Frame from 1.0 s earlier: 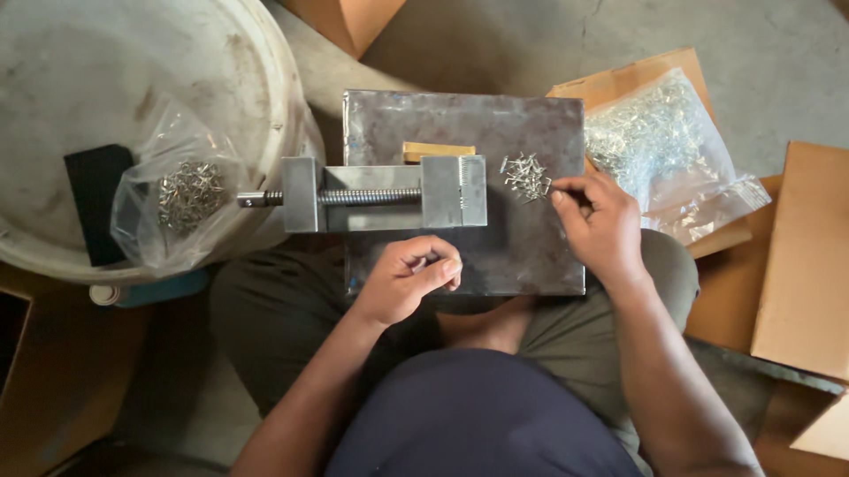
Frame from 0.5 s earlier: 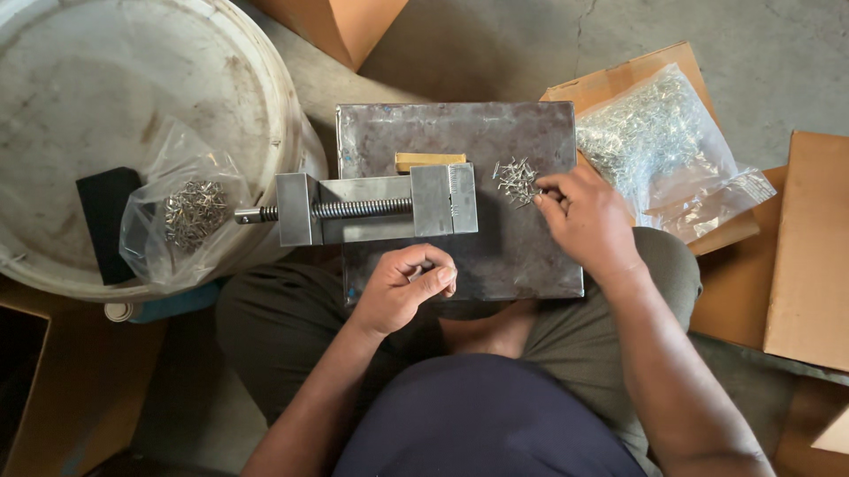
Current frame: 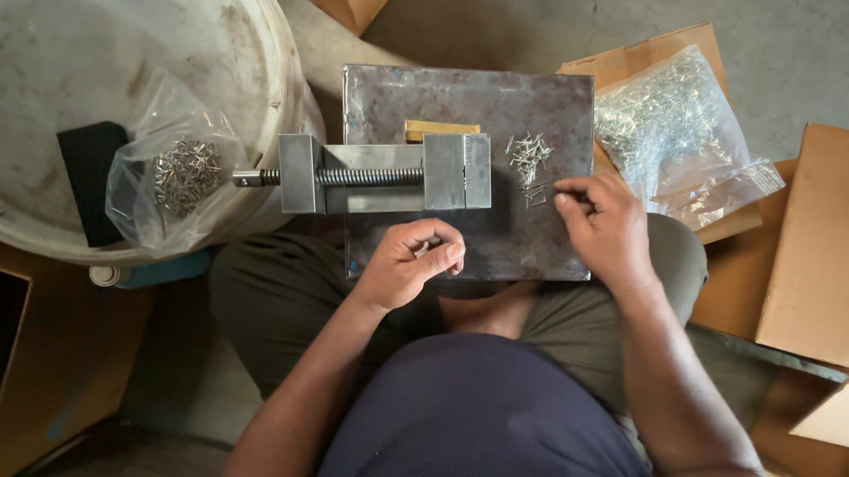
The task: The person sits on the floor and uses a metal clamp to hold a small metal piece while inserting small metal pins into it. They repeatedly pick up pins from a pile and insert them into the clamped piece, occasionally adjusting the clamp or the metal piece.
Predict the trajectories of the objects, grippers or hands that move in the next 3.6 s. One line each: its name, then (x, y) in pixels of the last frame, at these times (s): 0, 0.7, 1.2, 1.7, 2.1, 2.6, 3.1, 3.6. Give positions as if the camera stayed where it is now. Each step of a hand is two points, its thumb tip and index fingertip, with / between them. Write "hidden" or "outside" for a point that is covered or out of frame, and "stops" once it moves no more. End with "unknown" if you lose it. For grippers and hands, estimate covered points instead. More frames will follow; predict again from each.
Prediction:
small metal pin: hidden (546, 185) (540, 206) (494, 253) (474, 241) (463, 188) hidden hidden
left hand: (457, 249)/(458, 257) (457, 251)/(459, 259) (469, 256)/(472, 249) (481, 259)/(483, 253) (467, 244)/(475, 250) (471, 254)/(475, 240) (466, 257)/(472, 244) (471, 258)/(475, 249)
right hand: (560, 198)/(562, 186) (553, 192)/(555, 174) (548, 212)/(551, 205) (510, 247)/(505, 255) (487, 243)/(490, 236) (478, 189)/(481, 182) (536, 171)/(534, 159) (552, 208)/(556, 196)

